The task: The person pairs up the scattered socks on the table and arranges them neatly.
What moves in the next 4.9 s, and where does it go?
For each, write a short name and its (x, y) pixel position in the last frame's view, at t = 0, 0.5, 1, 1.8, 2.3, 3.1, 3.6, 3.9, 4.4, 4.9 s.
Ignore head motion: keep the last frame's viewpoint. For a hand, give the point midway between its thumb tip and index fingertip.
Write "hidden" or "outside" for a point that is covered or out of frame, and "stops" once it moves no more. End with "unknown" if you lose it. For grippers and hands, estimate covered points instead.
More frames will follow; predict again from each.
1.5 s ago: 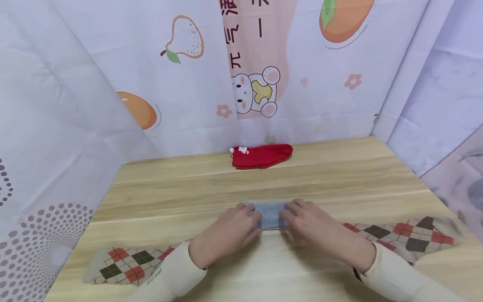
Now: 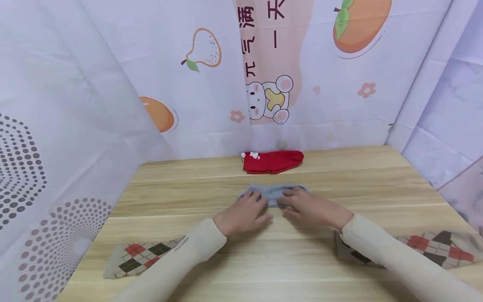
pair of gray ankle socks: (274, 195) (273, 185) stops
beige argyle sock: (151, 257) (151, 257) (151, 257) (151, 257) (151, 257) (161, 251) (186, 241) (210, 235) (253, 227) (278, 216)
left hand: (269, 211) (270, 199) (267, 203) (178, 220) (119, 258) (118, 253) (138, 244) (159, 236) (191, 227) (215, 215)
right hand: (280, 209) (278, 197) (276, 195) (241, 221) (221, 229) (230, 227) (257, 222) (280, 221) (313, 216) (331, 207)

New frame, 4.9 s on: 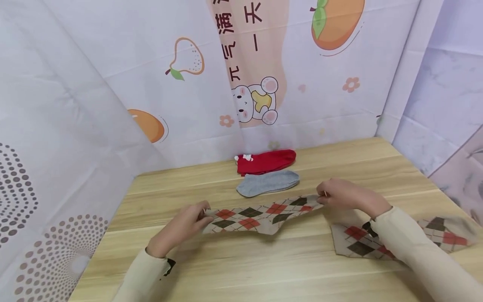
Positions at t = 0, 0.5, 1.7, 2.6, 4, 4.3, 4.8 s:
beige argyle sock: (264, 217) (268, 209) stops
beige argyle sock: (381, 242) (381, 242) (381, 242) (381, 242) (397, 219) (390, 221) (353, 223)
left hand: (209, 221) (225, 211) (264, 214) (325, 224) (340, 224) (330, 224) (303, 225)
right hand: (323, 203) (327, 198) (344, 201) (406, 208) (470, 223) (462, 222) (430, 218)

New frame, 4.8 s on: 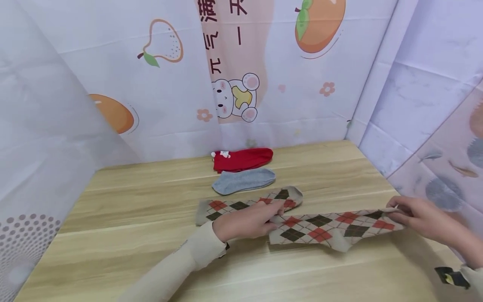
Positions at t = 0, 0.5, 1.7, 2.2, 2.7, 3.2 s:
beige argyle sock: (336, 230) (312, 228) (254, 212) (247, 207) stops
left hand: (279, 224) (255, 228) (201, 214) (199, 202) (203, 201) (224, 224)
right hand: (390, 217) (366, 213) (302, 197) (291, 192) (294, 195) (273, 212)

